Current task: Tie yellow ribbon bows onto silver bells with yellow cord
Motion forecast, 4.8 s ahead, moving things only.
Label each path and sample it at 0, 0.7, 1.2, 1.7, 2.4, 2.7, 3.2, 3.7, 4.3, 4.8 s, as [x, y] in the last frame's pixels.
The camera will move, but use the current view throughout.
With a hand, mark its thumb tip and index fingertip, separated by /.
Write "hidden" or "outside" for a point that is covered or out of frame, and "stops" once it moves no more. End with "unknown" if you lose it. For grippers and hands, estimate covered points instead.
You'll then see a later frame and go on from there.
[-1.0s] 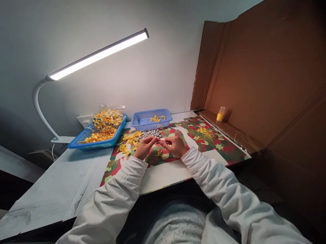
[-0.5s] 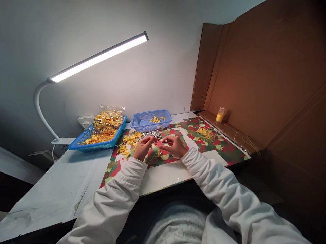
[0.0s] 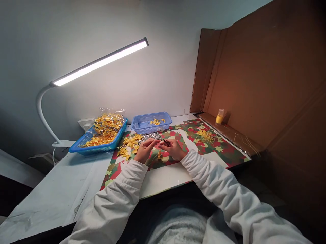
red thread snips: [167, 143] [172, 137] [163, 147] [169, 140] [178, 144] stops
yellow ribbon bow with silver bell: [159, 157] [159, 157] [159, 157] [159, 157] [159, 152] [158, 150] [163, 153] [161, 154] [159, 148] [158, 147]
thin yellow cord: [157, 143] [155, 144] [152, 145] [150, 143] [154, 147] [155, 147] [157, 146] [159, 147] [161, 145] [162, 143]
left hand: [158, 141]/[160, 143] [157, 140]/[159, 144] [151, 145]/[147, 151] [149, 143]/[150, 143] [156, 146]/[155, 146] [156, 147]/[156, 147] [158, 148]/[158, 148] [164, 150]/[163, 151] [162, 147]/[162, 147] [161, 145]/[162, 143]
right hand: [158, 146]/[159, 148] [167, 137]/[170, 144] [160, 148]/[161, 147] [168, 143]/[167, 139] [158, 157]/[158, 157] [157, 150]/[158, 152] [159, 145]/[159, 146] [159, 147]/[158, 147] [161, 144]/[161, 144] [161, 143]/[162, 145]

